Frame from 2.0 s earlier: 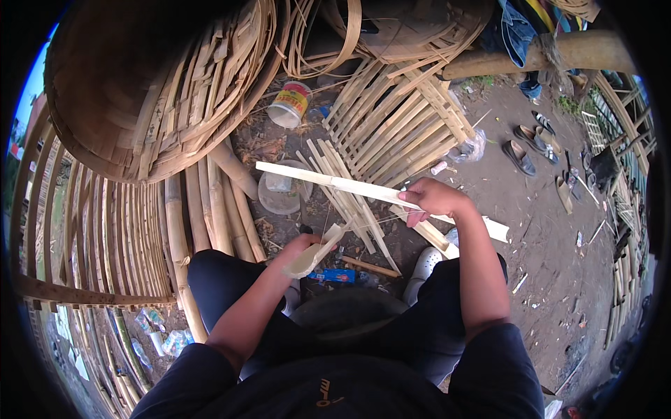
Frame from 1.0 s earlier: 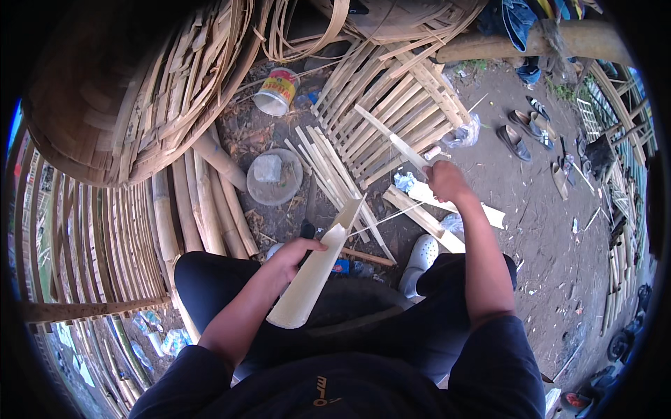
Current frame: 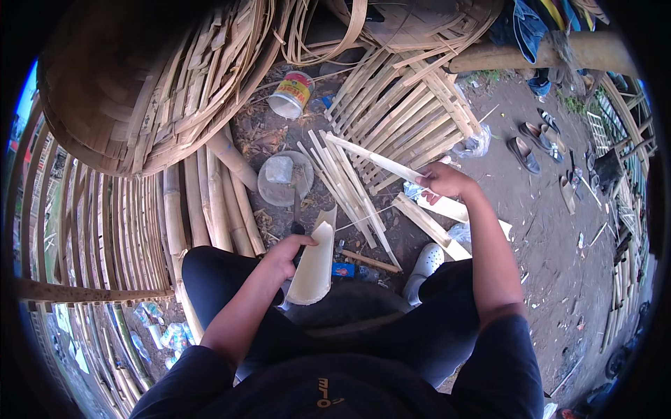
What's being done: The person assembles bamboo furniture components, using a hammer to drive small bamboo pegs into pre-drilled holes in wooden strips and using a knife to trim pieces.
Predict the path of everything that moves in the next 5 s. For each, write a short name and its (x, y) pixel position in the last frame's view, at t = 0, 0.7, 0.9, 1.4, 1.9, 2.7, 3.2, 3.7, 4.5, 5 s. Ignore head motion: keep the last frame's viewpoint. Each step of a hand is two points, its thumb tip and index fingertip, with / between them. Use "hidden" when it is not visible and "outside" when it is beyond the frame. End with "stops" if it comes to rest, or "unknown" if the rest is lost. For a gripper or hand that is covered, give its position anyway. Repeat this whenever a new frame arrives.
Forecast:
wide split bamboo piece: (316, 259) (329, 259) (334, 258) (355, 211) (318, 208) (305, 207) (321, 210) (327, 195) (317, 183) (316, 182)
long knife with dark handle: (297, 215) (292, 212) (305, 208) (285, 196) (245, 191) (244, 195) (268, 191) (263, 196) (309, 199) (311, 196)
left hand: (317, 242)/(321, 244) (317, 244)/(317, 243) (329, 245)/(327, 242) (311, 219)/(306, 218) (282, 202)/(275, 206) (290, 209)/(278, 210) (305, 217)/(296, 215) (297, 224)/(286, 220) (308, 243)/(311, 257) (306, 233)/(307, 259)
right hand: (416, 181)/(421, 183) (335, 228)/(352, 248) (337, 240)/(341, 245) (380, 223)/(373, 210) (371, 233)/(365, 222) (340, 235)/(340, 218) (333, 212)/(339, 215) (337, 200)/(343, 200) (328, 189)/(331, 185) (332, 190)/(333, 185)

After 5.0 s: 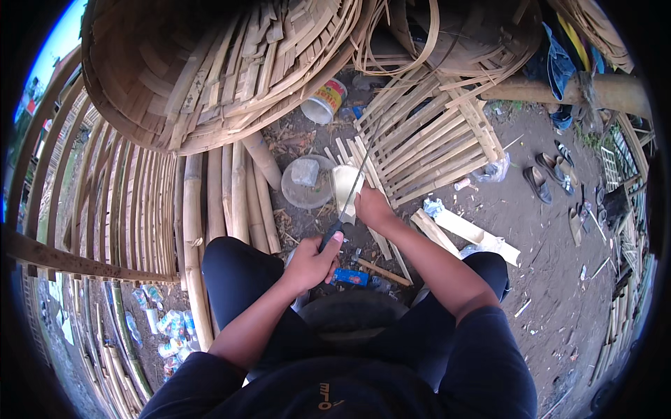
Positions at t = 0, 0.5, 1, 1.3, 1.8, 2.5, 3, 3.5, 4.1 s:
long knife with dark handle: (348, 199) (345, 199) (343, 198) (352, 201) (351, 195) (353, 203) (352, 203) (351, 209) (357, 214)
left hand: (339, 234)/(335, 260) (336, 243)/(335, 263) (336, 243)/(335, 264) (345, 247)/(341, 268) (331, 231)/(333, 255) (335, 249)/(333, 273) (336, 252)/(332, 275) (341, 250)/(335, 273) (348, 238)/(343, 265)
right hand: (360, 197)/(361, 192) (354, 197)/(357, 193) (351, 191)/(355, 179) (350, 184)/(360, 190) (352, 184)/(363, 188) (354, 182)/(367, 193) (350, 185)/(361, 192) (353, 186)/(363, 194) (364, 188)/(373, 190)

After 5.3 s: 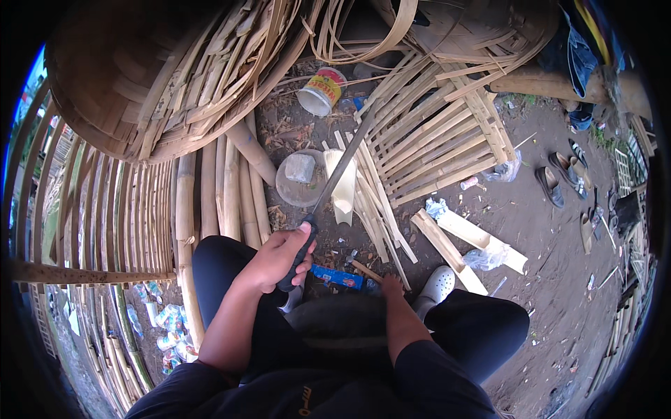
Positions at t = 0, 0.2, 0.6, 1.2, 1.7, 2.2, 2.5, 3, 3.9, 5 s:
wide split bamboo piece: (342, 182) (330, 187) (323, 194) (325, 199) (322, 200) (311, 203) (304, 198) (317, 201) (319, 200) (323, 201)
long knife with dark handle: (328, 189) (320, 188) (320, 188) (324, 196) (321, 200) (308, 200) (299, 192) (314, 204) (316, 203) (320, 213)
hammer with wooden handle: (372, 274) (369, 272) (380, 237) (372, 204) (422, 187) (418, 192) (358, 206) (327, 208) (370, 196) (332, 237)
left hand: (308, 223)/(309, 255) (300, 226)/(304, 256) (304, 224)/(306, 253) (313, 229)/(311, 257) (311, 231)/(310, 258) (301, 232)/(300, 259) (290, 224)/(292, 253) (305, 231)/(305, 257) (309, 229)/(307, 257) (313, 265)/(306, 269)
right hand: (383, 281)/(387, 277) (377, 283)/(384, 276) (388, 247)/(400, 255) (392, 219)/(404, 233) (422, 211)/(418, 235) (417, 221)/(416, 242) (396, 219)/(411, 239) (374, 220)/(389, 238) (391, 211)/(404, 226) (377, 243)/(391, 261)

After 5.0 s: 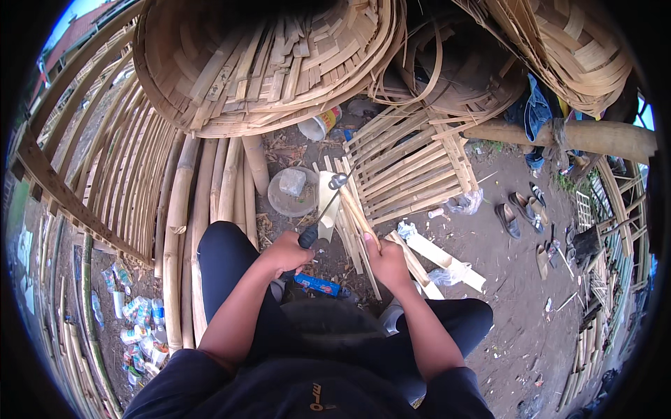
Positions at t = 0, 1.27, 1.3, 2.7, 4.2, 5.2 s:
long knife with dark handle: (324, 211) (319, 214) (324, 214) (317, 218) (321, 223) (320, 224)
hammer with wooden handle: (354, 213) (377, 204) (353, 217) (421, 179) (346, 225) (381, 188)
left hand: (312, 254)/(307, 257) (313, 253)/(308, 255) (315, 253)/(310, 255) (310, 255)/(305, 257) (310, 260)/(305, 263) (297, 264)/(292, 265)
right hand: (369, 237)/(377, 255) (372, 237)/(374, 253) (362, 242)/(367, 257) (402, 220)/(390, 248) (355, 251)/(359, 271) (383, 217)/(381, 235)

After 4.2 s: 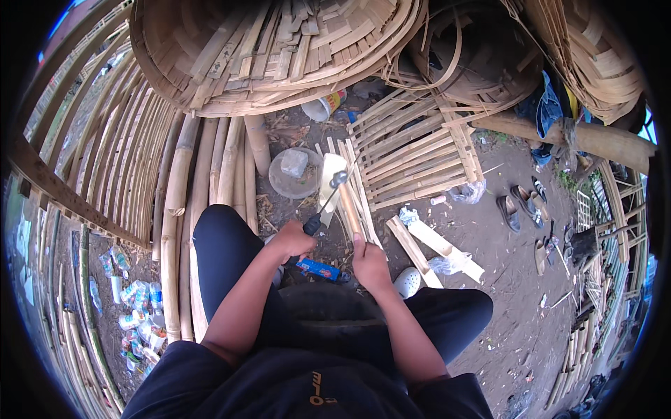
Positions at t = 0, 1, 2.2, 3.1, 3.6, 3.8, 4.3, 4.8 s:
wide split bamboo piece: (331, 185) (330, 190) (331, 167) stops
long knife with dark handle: (324, 206) (323, 208) (318, 182) (319, 181) (316, 183) (315, 184) (317, 184) (322, 183)
hammer with wooden handle: (349, 209) (387, 172) (387, 181) (385, 182) (361, 184) (392, 158) (399, 164) (379, 171)
left hand: (312, 245)/(307, 248) (298, 249)/(293, 250) (282, 203)/(278, 198) (282, 203)/(280, 199) stops
right hand: (358, 236)/(362, 257) (387, 203)/(385, 221) (396, 205)/(395, 230) (383, 208)/(382, 220) (370, 206)/(375, 221) (387, 190)/(384, 209) (387, 195)/(383, 211) (380, 198)/(378, 212)

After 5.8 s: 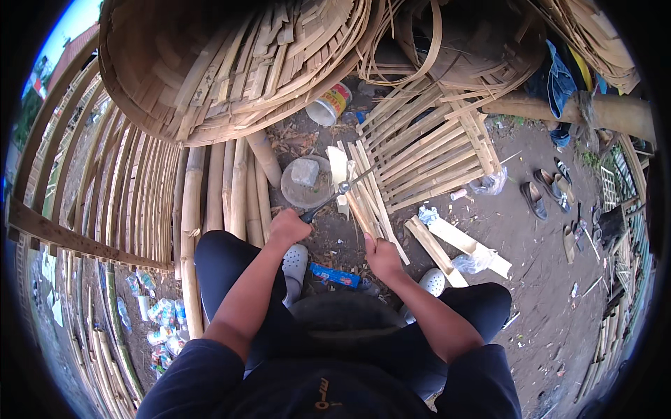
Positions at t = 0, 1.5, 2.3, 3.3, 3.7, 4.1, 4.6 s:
wide split bamboo piece: (340, 176) (333, 180) (334, 179) (339, 176) (341, 176) (343, 178) (350, 190)
long knife with dark handle: (331, 198) (327, 202) (328, 202) (332, 200) (333, 202) (333, 204) (332, 216)
hammer with wooden handle: (358, 215) (373, 212) (379, 204) (361, 216) (357, 217) (367, 214) (347, 226)
right hand: (366, 238)/(375, 248) (362, 233)/(366, 243) (365, 224)/(369, 230) (374, 234)/(375, 248) (369, 238)/(371, 247) (369, 235)/(371, 244) (359, 249)/(368, 252)

